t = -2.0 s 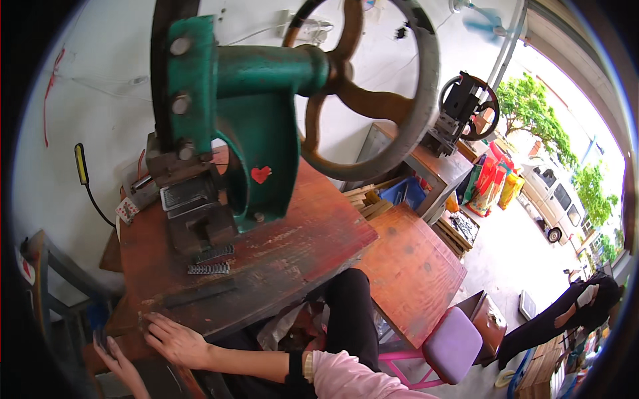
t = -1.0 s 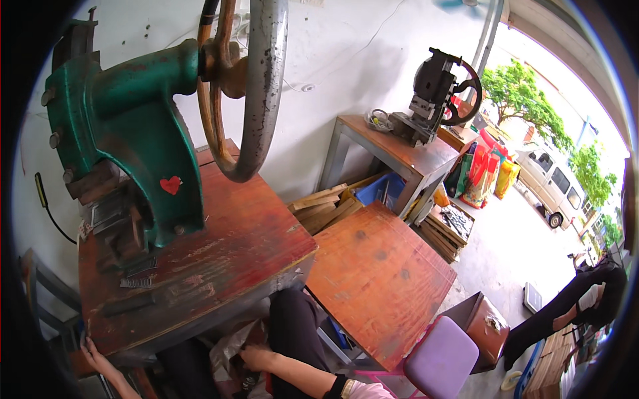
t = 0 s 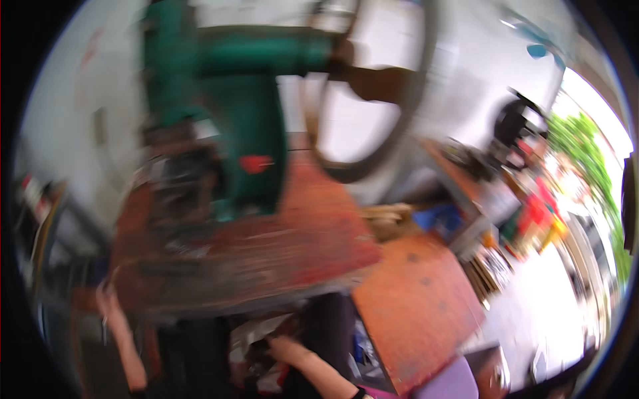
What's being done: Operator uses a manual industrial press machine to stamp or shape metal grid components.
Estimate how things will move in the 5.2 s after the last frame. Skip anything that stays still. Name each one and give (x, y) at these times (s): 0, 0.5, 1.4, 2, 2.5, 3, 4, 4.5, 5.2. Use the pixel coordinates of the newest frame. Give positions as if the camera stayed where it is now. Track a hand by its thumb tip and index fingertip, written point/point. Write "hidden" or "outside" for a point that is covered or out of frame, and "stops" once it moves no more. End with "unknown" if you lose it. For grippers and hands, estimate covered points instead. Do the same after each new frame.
left hand: (109, 289)/(107, 282) (104, 382)/(100, 381) (114, 340)/(99, 327) (115, 340)/(102, 331) (114, 336)/(104, 329) (115, 337)/(105, 323) (117, 339)/(114, 332) (115, 340)/(107, 328) (101, 331)/(95, 308)
right hand: (266, 353)/(268, 340) (278, 353)/(278, 340) (279, 351)/(278, 340) (280, 350)/(279, 338) (266, 352)/(269, 340) stops

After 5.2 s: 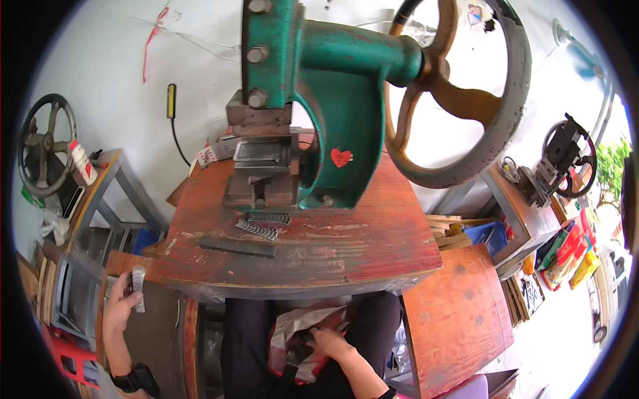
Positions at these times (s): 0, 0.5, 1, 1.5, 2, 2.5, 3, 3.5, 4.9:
flat dark metal bar: (237, 246) (237, 246) (237, 246) (237, 246) (231, 246) (253, 157) (256, 159) (264, 164) (254, 161)
stack of metal grid strips: (137, 287) (308, 263) (302, 259) (259, 146) (262, 146) stops
left hand: (140, 297)/(138, 273) (285, 272)/(303, 243) (289, 274)/(289, 236) (256, 153)/(221, 110) (219, 254)/(218, 226) (239, 163)/(227, 154) (251, 163)/(239, 147) (258, 163)/(248, 148) (258, 159)/(234, 153)
right hand: (307, 343)/(313, 332) (313, 276)/(323, 241) (311, 274)/(315, 238) (273, 159)/(308, 126) (281, 155)/(309, 133) (336, 243)/(344, 226) (331, 246)/(335, 235) (481, 130)/(497, 100) (487, 135)/(494, 138)

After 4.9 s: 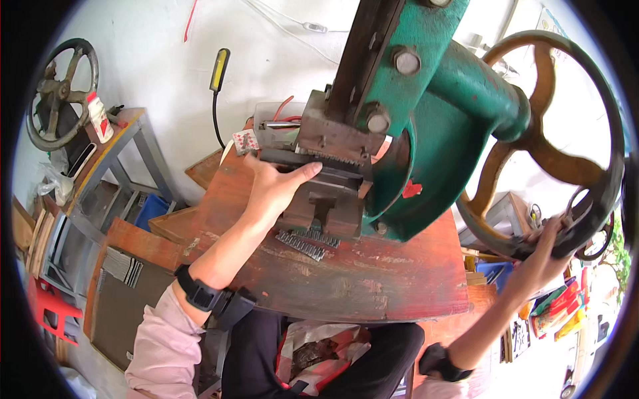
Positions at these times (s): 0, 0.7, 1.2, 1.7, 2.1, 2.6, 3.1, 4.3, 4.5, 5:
large press handwheel: (539, 140) (538, 140) (540, 149) (542, 159) stops
flat dark metal bar: (308, 165) (284, 264) (284, 243) stops
stack of metal grid strips: (329, 160) (329, 160) (341, 157) (278, 343) (300, 368) hidden hidden hidden hidden hidden
stack of metal grid strips: (120, 265) (120, 265) (120, 265) (120, 265) (120, 265) (120, 265) (122, 264) (154, 308) (133, 300) (273, 286)
left hand: (318, 167)/(284, 148) (269, 270)/(265, 241) (348, 172)/(349, 150) (273, 316)/(297, 329) (295, 354)/(304, 361) (147, 282)/(133, 273) (139, 276)/(130, 266) (152, 306)/(149, 298) (130, 295)/(127, 279) (252, 287)/(261, 259)
right hand: (556, 216)/(557, 217) (583, 78)/(595, 104) unknown

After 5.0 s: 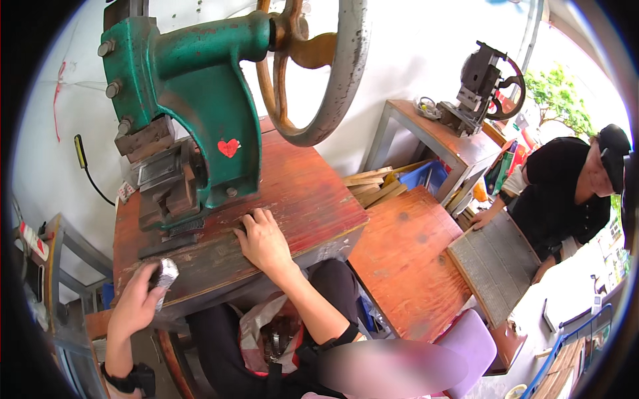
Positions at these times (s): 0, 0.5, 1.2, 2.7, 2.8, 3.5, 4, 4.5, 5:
stack of metal grid strips: (163, 279) (203, 252) (202, 254) (205, 254) (204, 254) (204, 255) stops
left hand: (160, 291)/(156, 267) (201, 264)/(188, 233) (202, 264)/(188, 237) (206, 268)/(192, 242) (206, 268)/(192, 242) (205, 267)/(191, 243) (200, 263)/(189, 239) (200, 263)/(188, 239) (202, 270)/(192, 240)
right hand: (240, 231)/(246, 221) (239, 231)/(244, 222) (239, 232)/(244, 221) (243, 231)/(246, 222) (243, 231)/(247, 222) (242, 231)/(246, 221) (240, 231)/(245, 221) (240, 231)/(247, 224) (217, 271)/(207, 227)

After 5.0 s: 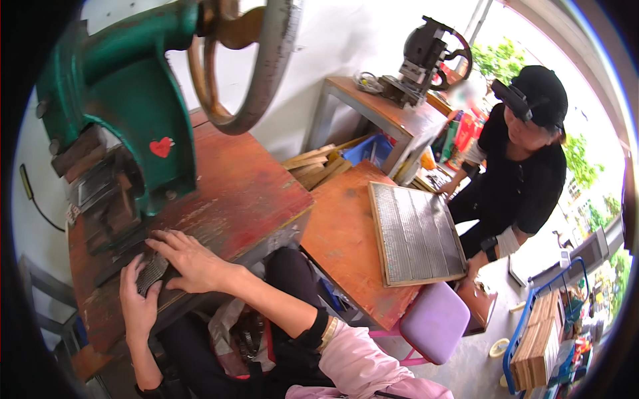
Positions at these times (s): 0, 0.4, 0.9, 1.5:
stack of metal grid strips: (152, 271) (165, 269) (98, 182) (99, 179)
left hand: (157, 284)/(141, 254) (167, 286)/(143, 257) (96, 190)/(56, 175) (126, 283)/(114, 265)
right hand: (171, 282)/(152, 237) (180, 276)/(161, 248) (109, 188)/(127, 139) (123, 188)/(136, 154)

